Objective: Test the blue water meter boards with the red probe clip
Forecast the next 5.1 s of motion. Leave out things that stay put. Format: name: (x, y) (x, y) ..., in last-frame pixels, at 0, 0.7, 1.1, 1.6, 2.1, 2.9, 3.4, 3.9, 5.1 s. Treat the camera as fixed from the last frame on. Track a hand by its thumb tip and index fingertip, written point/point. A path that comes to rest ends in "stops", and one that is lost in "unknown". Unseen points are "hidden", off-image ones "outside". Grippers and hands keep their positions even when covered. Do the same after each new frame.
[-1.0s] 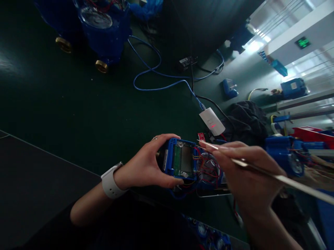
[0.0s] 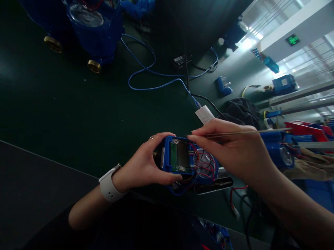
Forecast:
blue water meter with exposed LCD board: (188, 162) (193, 179) (196, 176) (199, 178) (201, 181) (205, 180) (175, 136) (176, 133) (176, 133)
long flat metal tweezers: (241, 133) (256, 164) (245, 167) (246, 170) (252, 181) (318, 178) (309, 199) (223, 181) hidden
slim grey hinged case: (214, 186) (214, 186) (214, 186) (214, 186) (214, 186) (214, 186) (214, 186) (214, 186) (221, 186)
left hand: (182, 181)/(177, 138) (185, 203)/(185, 155) (195, 193)/(181, 154) (200, 196)/(186, 158) (201, 200)/(191, 159) (200, 201)/(190, 159) (175, 150)/(160, 119) (170, 185)/(175, 176) (215, 187)/(208, 169)
right hand: (192, 136)/(193, 139) (201, 167)/(200, 171) (194, 156)/(194, 164) (200, 158)/(199, 167) (202, 163)/(203, 170) (231, 158)/(239, 161) (294, 195)/(270, 203) (224, 191)/(224, 175) (209, 197)/(212, 192)

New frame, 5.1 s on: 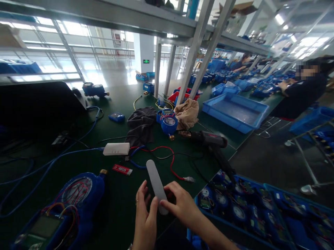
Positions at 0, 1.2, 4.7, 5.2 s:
slim grey hinged case: (157, 186) (139, 125) stops
right hand: (163, 202)/(162, 195) (195, 154)/(191, 142) unknown

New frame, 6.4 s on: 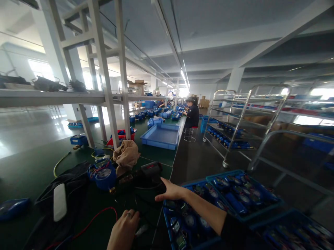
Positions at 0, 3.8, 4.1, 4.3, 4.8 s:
black power cord with plug: (142, 212) (148, 170) stops
right hand: (155, 201)/(158, 179) (140, 194)/(135, 192) outside outside unknown

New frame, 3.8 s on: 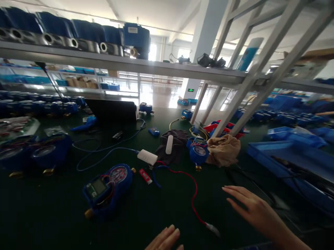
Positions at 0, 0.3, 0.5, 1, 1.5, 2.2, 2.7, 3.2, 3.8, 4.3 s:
blue water meter with exposed LCD board: (109, 189) (109, 189) (109, 189) (109, 186) (104, 206) (118, 208) (122, 213) (122, 212) (120, 207) (119, 205)
red cable with probe clip: (211, 228) (211, 228) (211, 228) (211, 228) (211, 228) (207, 224) (154, 172) (142, 174) (143, 188) (143, 190)
right hand: (229, 199)/(221, 189) (174, 188)/(169, 181) (138, 172)/(136, 166) (118, 166)/(116, 172) (128, 204)/(128, 199) (202, 222)/(204, 221) (153, 168)/(154, 168) (138, 174)/(140, 173) (143, 191)/(139, 187) (142, 193)/(139, 189)

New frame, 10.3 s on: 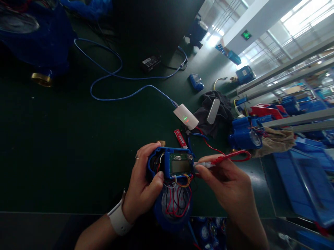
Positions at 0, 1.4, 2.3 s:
red cable with probe clip: (206, 165) (205, 164) (214, 154)
left hand: (161, 171)/(162, 147) (159, 170)/(161, 146) (140, 164)/(144, 141)
right hand: (196, 166)/(198, 165) (195, 165)/(197, 165) (219, 154)/(212, 150)

